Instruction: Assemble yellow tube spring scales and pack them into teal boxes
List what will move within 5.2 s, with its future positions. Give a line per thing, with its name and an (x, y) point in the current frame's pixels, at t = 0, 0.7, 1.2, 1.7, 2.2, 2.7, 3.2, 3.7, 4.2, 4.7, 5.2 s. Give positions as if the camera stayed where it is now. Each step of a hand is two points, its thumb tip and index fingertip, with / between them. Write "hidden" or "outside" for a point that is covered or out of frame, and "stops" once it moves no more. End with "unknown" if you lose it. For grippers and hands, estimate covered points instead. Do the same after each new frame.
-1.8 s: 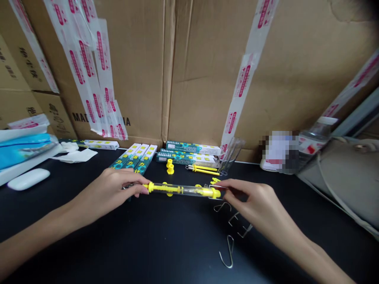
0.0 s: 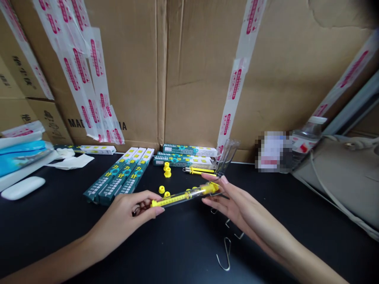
assembled yellow tube spring scale: (185, 196) (186, 201) (190, 202) (209, 181) (212, 178) (217, 173) (241, 161) (245, 158) (247, 158) (241, 167) (241, 168)
teal and white box: (190, 149) (190, 149) (190, 149) (190, 149) (194, 151) (191, 138) (163, 174) (160, 199) (155, 196) (154, 196) (155, 200)
left hand: (163, 208)/(163, 206) (164, 214)/(165, 207) (165, 216)/(165, 212) (175, 186)/(174, 184) (186, 154)/(189, 146) (184, 142)/(182, 135) (154, 182)/(149, 176) (150, 212)/(147, 190) (150, 210)/(141, 199) (150, 209)/(139, 195) (149, 212)/(139, 201)
right hand: (220, 175)/(202, 174) (210, 191)/(202, 182) (209, 193)/(205, 182) (229, 176)/(222, 171) (233, 172)/(223, 168) (240, 169)/(229, 163) (258, 160)/(257, 155) (265, 154)/(262, 154) (268, 154)/(267, 155) (262, 155)/(255, 157) (261, 157)/(252, 158)

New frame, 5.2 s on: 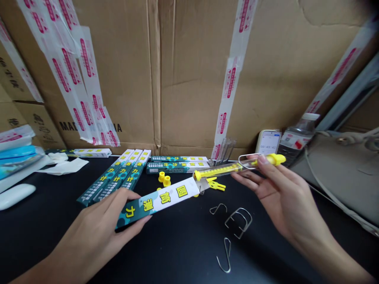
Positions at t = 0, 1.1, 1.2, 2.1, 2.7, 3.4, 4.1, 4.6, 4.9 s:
assembled yellow tube spring scale: (238, 167) (215, 186) (215, 186) (220, 183) (220, 184) (209, 191) (205, 194) (205, 199) (206, 201)
teal and white box: (152, 204) (155, 212) (155, 212) (155, 213) (155, 213) (154, 212) (155, 214) (155, 216) (155, 219)
left hand: (146, 216)/(135, 206) (150, 225)/(144, 209) (149, 226)/(143, 208) (150, 228)/(146, 209) (149, 228)/(146, 210) (148, 225)/(144, 208) (150, 226)/(146, 210) (145, 223)/(145, 212) (141, 218)/(142, 214)
right hand: (258, 155)/(249, 157) (215, 187)/(217, 176) (215, 187)/(219, 175) (227, 179)/(225, 171) (226, 177)/(225, 177) (212, 191)/(199, 182) (204, 193)/(202, 188) (201, 201)/(204, 199) (203, 205)/(205, 192)

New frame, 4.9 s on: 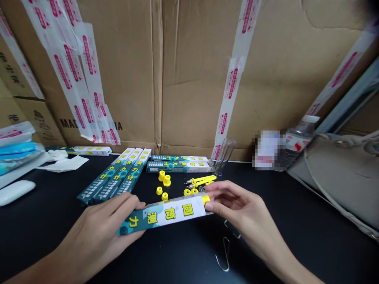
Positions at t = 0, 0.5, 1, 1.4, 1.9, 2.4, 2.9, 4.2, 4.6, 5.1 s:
teal and white box: (155, 217) (156, 215) (157, 201) (150, 204) (146, 206) (148, 207) (156, 216) (115, 168) (118, 169) (122, 165)
left hand: (141, 216)/(142, 212) (149, 221)/(144, 210) (125, 167)/(149, 185) (115, 167)/(137, 195) (112, 184)/(119, 198) (107, 189)/(113, 190) (133, 224)/(145, 204) (114, 170)/(109, 163) (121, 166)/(117, 157) (122, 172)/(124, 164)
right hand: (203, 204)/(205, 191) (202, 201)/(197, 191) (210, 186)/(206, 180) (206, 194)/(202, 182) (205, 198)/(202, 186) (211, 189)/(203, 179) (207, 195)/(210, 192) (162, 165)/(151, 152) (214, 191)/(196, 180) (233, 188)/(218, 183)

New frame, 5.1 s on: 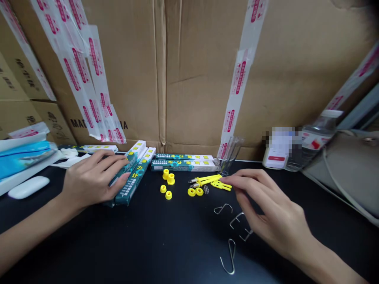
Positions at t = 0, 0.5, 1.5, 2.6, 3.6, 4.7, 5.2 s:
teal and white box: (127, 163) (129, 161) (122, 169) stops
yellow rod with spring: (208, 181) (208, 181) hidden (181, 206) (175, 209) (180, 225) (176, 215)
yellow ring cap: (200, 192) (200, 192) (200, 192) (198, 192) (197, 207) (181, 226) (168, 213)
left hand: (126, 170)/(128, 162) (136, 192)/(142, 179) (170, 219)/(178, 221) (165, 206)/(172, 202) (164, 217)/(166, 215) (169, 226)/(176, 222) (168, 220)/(174, 214)
right hand: (240, 188)/(223, 182) (232, 185)/(223, 179) (205, 177)/(205, 181) (205, 194)/(197, 189) (197, 210)/(192, 203) (185, 233)/(180, 218) (216, 191)/(212, 190)

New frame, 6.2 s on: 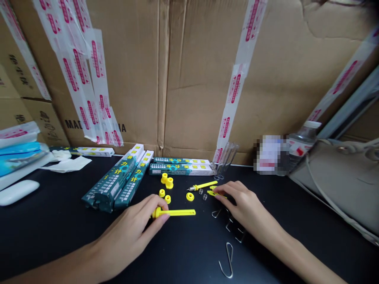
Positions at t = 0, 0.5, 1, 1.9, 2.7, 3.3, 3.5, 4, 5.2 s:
yellow rod with spring: (173, 213) (167, 205) (166, 212) (170, 222) (172, 225) (174, 229) (175, 228) (171, 225) (173, 249)
metal S-hook: (217, 213) (218, 213) (202, 211) (186, 228) (190, 217) (191, 217) (193, 218) (185, 228) (172, 265)
left hand: (165, 213)/(166, 217) (162, 206)/(162, 211) (154, 210)/(169, 217) (168, 222)/(172, 227) (171, 227)/(169, 226) (161, 231)/(174, 221) (173, 233)/(173, 223) (165, 222)/(166, 228) (160, 228)/(166, 251)
right hand: (217, 193)/(213, 195) (222, 207)/(222, 207) (205, 207)/(202, 210) (188, 226)/(184, 220) (188, 218)/(191, 220) (187, 219)/(189, 214) (187, 218)/(194, 214) (185, 227)/(182, 224) (194, 248)/(180, 247)

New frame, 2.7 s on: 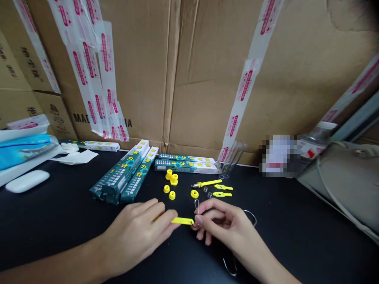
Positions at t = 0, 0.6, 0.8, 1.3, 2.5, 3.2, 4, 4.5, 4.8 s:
yellow rod with spring: (177, 220) (180, 224) (180, 223) (177, 220) (179, 243) (180, 249) (182, 263) (182, 267) (182, 236)
metal S-hook: (197, 213) (197, 213) (200, 214) (191, 223) (180, 257) (180, 261) (181, 278) outside (190, 249)
left hand: (177, 222)/(174, 220) (167, 224)/(180, 216) (179, 228)/(178, 218) (171, 217)/(172, 222) (166, 222)/(171, 245) (164, 242)/(163, 259) (168, 246)/(164, 268) (171, 247)/(165, 269) (174, 228)/(170, 247)
right hand: (193, 214)/(196, 216) (193, 215)/(194, 210) (194, 214)/(199, 210) (191, 222)/(187, 220) (200, 244)/(186, 242) (196, 250)/(198, 259) (194, 265)/(198, 272) (198, 271)/(199, 272) (198, 236)/(186, 238)

